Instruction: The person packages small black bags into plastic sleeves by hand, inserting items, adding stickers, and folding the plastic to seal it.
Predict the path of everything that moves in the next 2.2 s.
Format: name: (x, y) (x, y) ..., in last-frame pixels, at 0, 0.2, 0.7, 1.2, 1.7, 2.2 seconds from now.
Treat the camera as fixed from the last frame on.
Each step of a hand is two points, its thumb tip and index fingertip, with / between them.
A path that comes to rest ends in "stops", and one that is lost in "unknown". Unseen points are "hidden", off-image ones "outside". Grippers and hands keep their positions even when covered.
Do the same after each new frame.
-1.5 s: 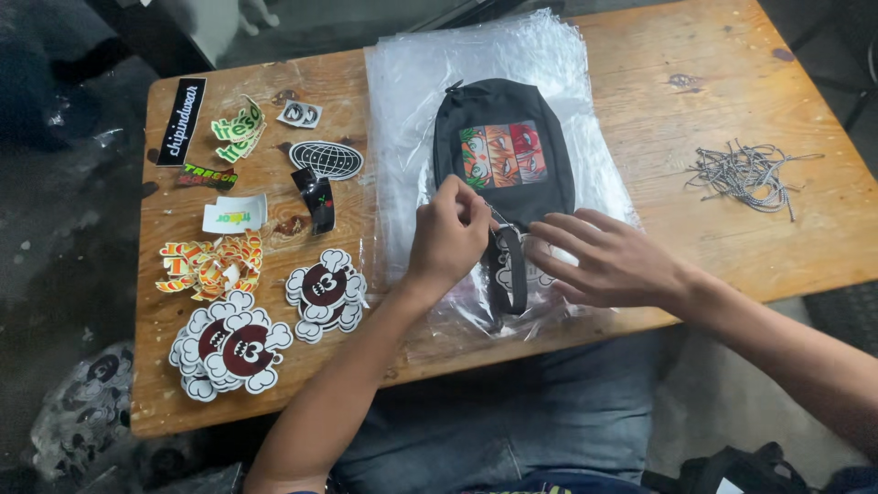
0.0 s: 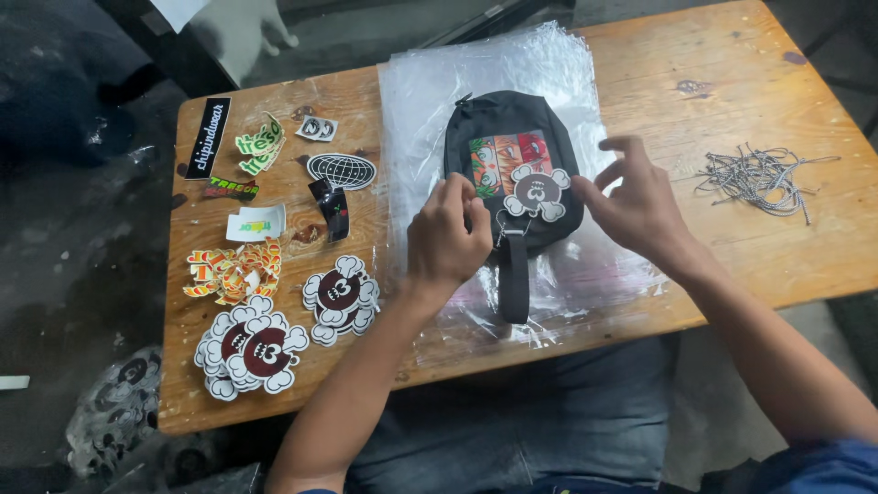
black pouch with cartoon print: (512, 167) (510, 167) (511, 176) (610, 200) (643, 272) (704, 297)
skull and crossbones hang tag: (536, 191) (535, 190) (536, 190) (646, 207) (676, 286) (746, 307)
left hand: (475, 204)/(472, 201) (467, 198)/(445, 188) (504, 192)/(496, 187) (555, 214)/(544, 243) (508, 305)/(497, 291) (519, 338)/(511, 318)
right hand: (568, 180)/(599, 157) (559, 194)/(593, 198) (561, 182)/(594, 180) (661, 244)/(649, 229) (697, 318)/(702, 289) (781, 349)/(777, 320)

